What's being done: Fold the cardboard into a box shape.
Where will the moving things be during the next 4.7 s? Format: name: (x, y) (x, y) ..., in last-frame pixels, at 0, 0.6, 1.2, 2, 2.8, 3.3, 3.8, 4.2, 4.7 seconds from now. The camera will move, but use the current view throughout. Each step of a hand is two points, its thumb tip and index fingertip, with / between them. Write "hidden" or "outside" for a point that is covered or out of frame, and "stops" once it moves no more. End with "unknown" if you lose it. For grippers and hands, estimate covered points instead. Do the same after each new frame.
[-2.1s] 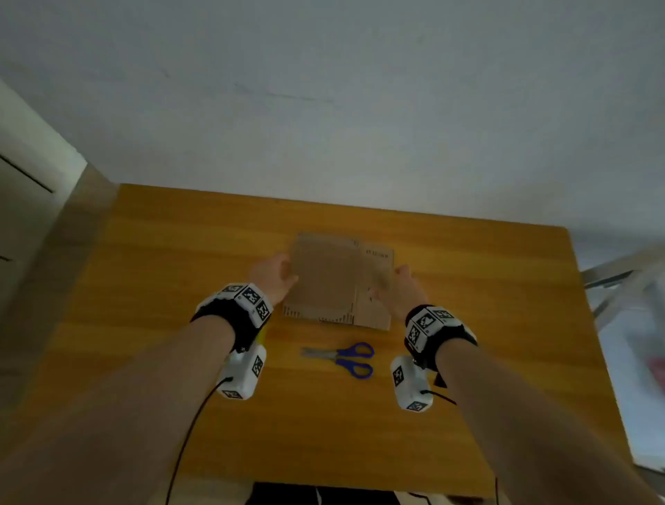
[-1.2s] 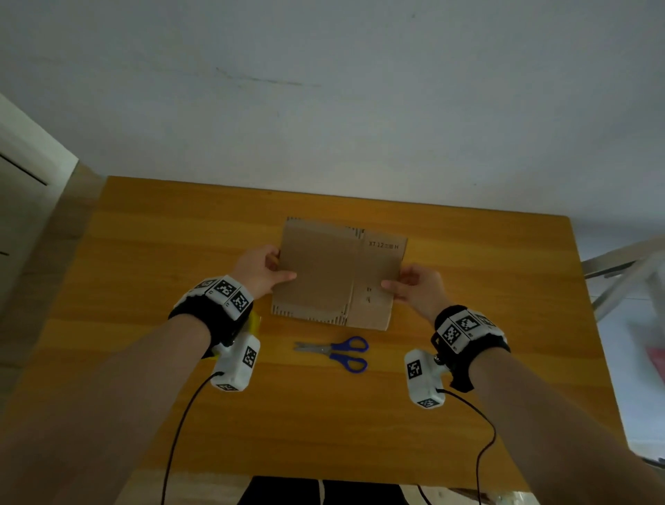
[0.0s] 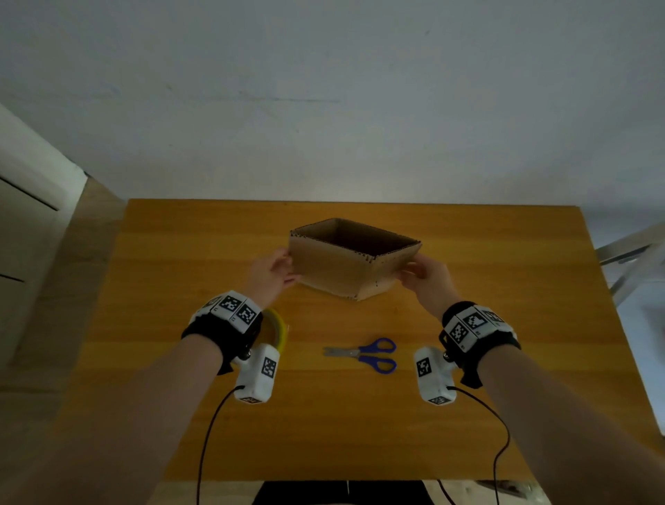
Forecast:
brown cardboard box: (353, 258) (349, 265) (352, 266) (349, 274) stops
left hand: (293, 263)/(294, 250) (296, 248)/(300, 256) (308, 245)/(309, 261) (333, 266)/(314, 240) (320, 276)/(318, 230) (313, 274)/(322, 246) (321, 277)/(322, 254) (321, 275)/(322, 254) (307, 275)/(311, 252)
right hand: (400, 272)/(393, 258) (397, 282)/(382, 254) (405, 239)/(385, 241) (371, 258)/(381, 248) (373, 257)/(386, 218) (365, 288)/(368, 249) (366, 272)/(368, 254) (344, 290)/(341, 253) (343, 292)/(339, 259)

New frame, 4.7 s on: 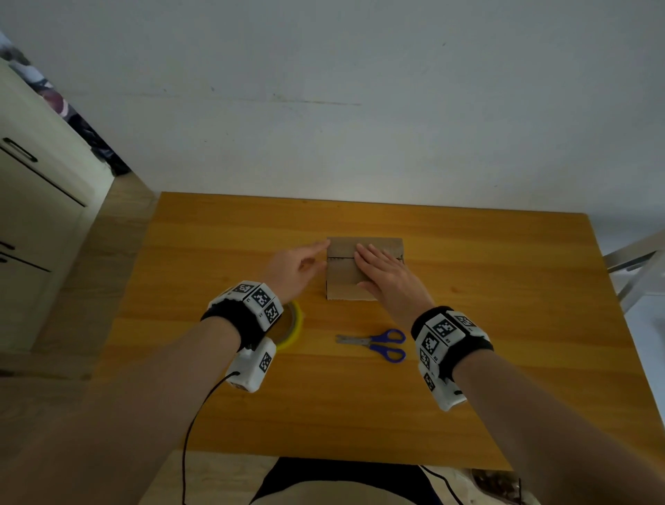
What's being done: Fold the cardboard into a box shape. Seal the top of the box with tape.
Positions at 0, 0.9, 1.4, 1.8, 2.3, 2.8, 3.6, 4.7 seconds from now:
yellow tape roll: (284, 324) (274, 305) (307, 255) (331, 259) (342, 257) (329, 251) (335, 253) (335, 244)
left hand: (325, 262)/(329, 242) (280, 325)/(280, 312) (301, 273)/(310, 252) (330, 277)/(336, 253) (346, 271)/(349, 250) (348, 245)/(350, 220) (352, 245)/(362, 243) (325, 248)/(342, 218)
right hand: (359, 279)/(355, 249) (364, 277)/(357, 251) (365, 278)/(356, 249) (370, 275)/(355, 255) (374, 253)/(366, 257) (385, 248)/(379, 255) (378, 250)/(380, 248) (392, 247)/(388, 255)

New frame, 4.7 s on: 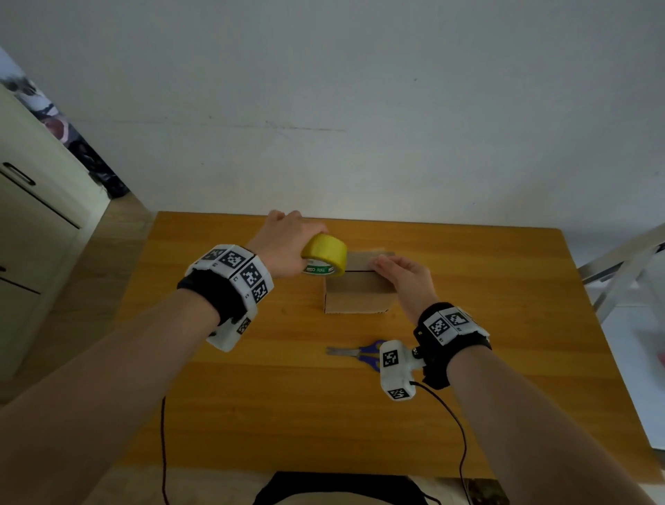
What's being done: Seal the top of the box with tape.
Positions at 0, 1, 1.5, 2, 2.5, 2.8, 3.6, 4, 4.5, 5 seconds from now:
yellow tape roll: (322, 255) (333, 250) (340, 250) (357, 248) (354, 244) (354, 246) (356, 246) (356, 247) (354, 249) (306, 249)
left hand: (314, 260)/(329, 232) (318, 252)/(313, 245) (324, 249)/(321, 245) (340, 241)/(337, 247) (333, 240)/(327, 247) (335, 245)/(326, 249) (337, 247)/(328, 248) (337, 250)/(325, 247) (333, 248)/(330, 232) (286, 250)/(287, 231)
right hand: (376, 259)/(373, 266) (392, 260)/(394, 262) (402, 262)/(402, 266) (410, 271)/(407, 275) (410, 275)/(407, 277) (407, 272)/(402, 280) (415, 283)/(414, 269) (372, 301)/(387, 242) (373, 294)/(384, 248) (373, 294)/(386, 247)

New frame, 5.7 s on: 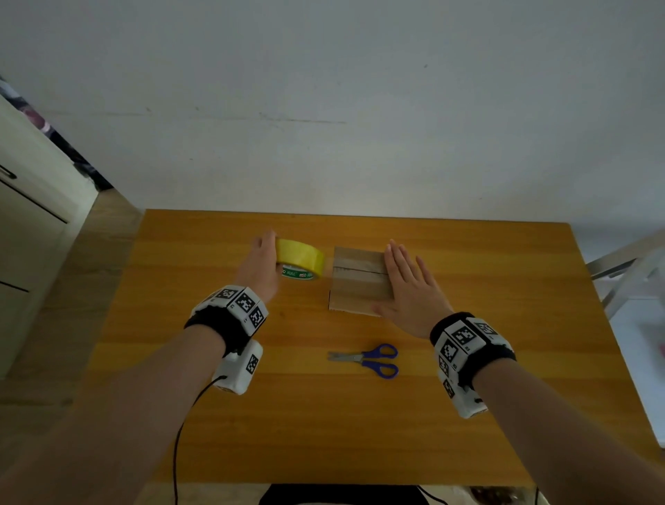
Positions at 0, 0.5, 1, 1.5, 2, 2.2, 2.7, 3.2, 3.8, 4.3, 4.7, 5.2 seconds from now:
brown cardboard box: (365, 281) (364, 279) (363, 279) (373, 273) (375, 264) (377, 264) (379, 260) (381, 262) (382, 269) stops
yellow tape roll: (297, 259) (300, 258) (298, 263) (310, 282) (326, 305) (335, 314) (332, 324) (340, 328) (336, 330) (331, 333) (326, 329) (322, 328)
blue-handled scissors: (366, 358) (366, 358) (366, 358) (366, 358) (366, 358) (366, 358) (366, 358) (366, 358) (365, 360) (373, 358) (398, 346) (380, 323)
left hand: (280, 263)/(278, 243) (280, 260)/(280, 240) (284, 266)/(280, 247) (310, 295)/(297, 270) (329, 304)/(320, 308) (338, 311)/(330, 320) (346, 310)/(341, 288) (352, 315)/(353, 292) (349, 318)/(349, 299) (343, 319)/(345, 298) (340, 313)/(343, 296) (348, 312)/(343, 295)
right hand: (368, 302)/(388, 247) (344, 299)/(353, 250) (333, 294)/(338, 258) (341, 282)/(339, 252) (351, 275)/(339, 256) (350, 276)/(346, 255) (360, 277)/(350, 258) (370, 284)/(370, 271) (380, 357)/(379, 348) (394, 358)/(392, 351) (403, 366)/(412, 358) (378, 336)/(385, 347)

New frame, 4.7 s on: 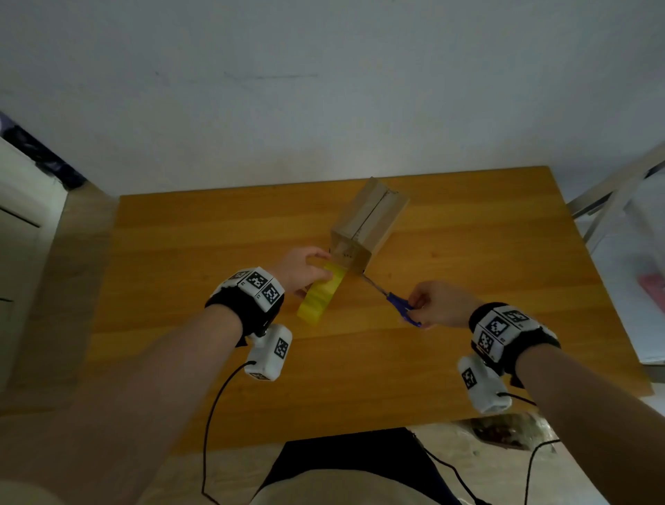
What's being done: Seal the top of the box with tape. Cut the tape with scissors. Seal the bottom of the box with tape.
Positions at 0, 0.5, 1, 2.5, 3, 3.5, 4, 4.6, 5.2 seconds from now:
yellow tape roll: (321, 292) (317, 291) (315, 286) (303, 271) (297, 284) (297, 287) (294, 283) (299, 283) (294, 281)
blue-handled scissors: (393, 299) (373, 278) (372, 274) (379, 272) (380, 277) (378, 282) (369, 288) (362, 292) (362, 293)
left hand: (333, 274)/(334, 258) (341, 271)/(334, 256) (339, 268)/(335, 256) (314, 267)/(309, 269) (331, 296)/(332, 285) (332, 296)/(331, 287) (327, 288)/(327, 285) (317, 273)/(315, 271) (308, 273)/(308, 264)
right hand: (399, 316)/(408, 309) (372, 290)/(380, 301) (372, 284)/(384, 293) (387, 281)/(388, 287) (380, 286)/(389, 290) (378, 295)/(399, 295) (386, 294)/(385, 291) (378, 300)/(374, 298) (338, 233)/(346, 203)

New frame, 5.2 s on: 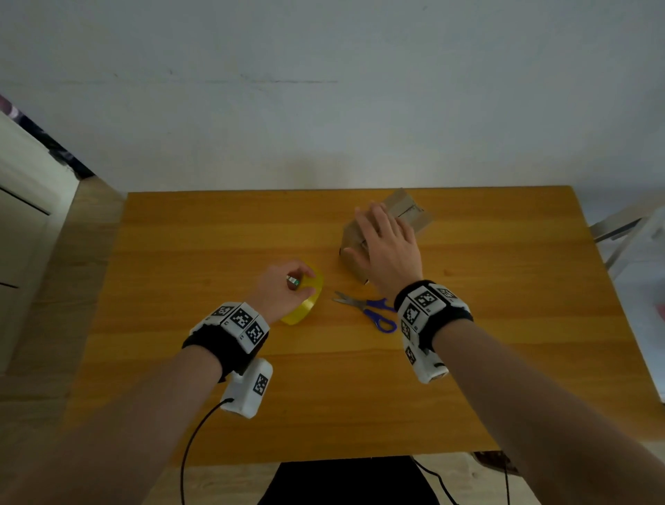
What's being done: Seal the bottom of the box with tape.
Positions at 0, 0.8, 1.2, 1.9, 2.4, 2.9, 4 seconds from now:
yellow tape roll: (300, 295) (310, 288) (305, 303) (309, 304) (319, 289) (315, 266) (323, 268)
left hand: (315, 287)/(316, 278) (325, 289)/(313, 249) (323, 293)/(311, 256) (324, 289)/(322, 270) (336, 271)/(334, 260) (348, 257)/(323, 258) (361, 250)/(334, 258)
right hand: (350, 247)/(359, 216) (332, 262)/(320, 250) (321, 272)/(319, 276) (353, 285)/(353, 283) (399, 271)/(415, 246) (403, 259)/(418, 251) (399, 253)/(423, 246)

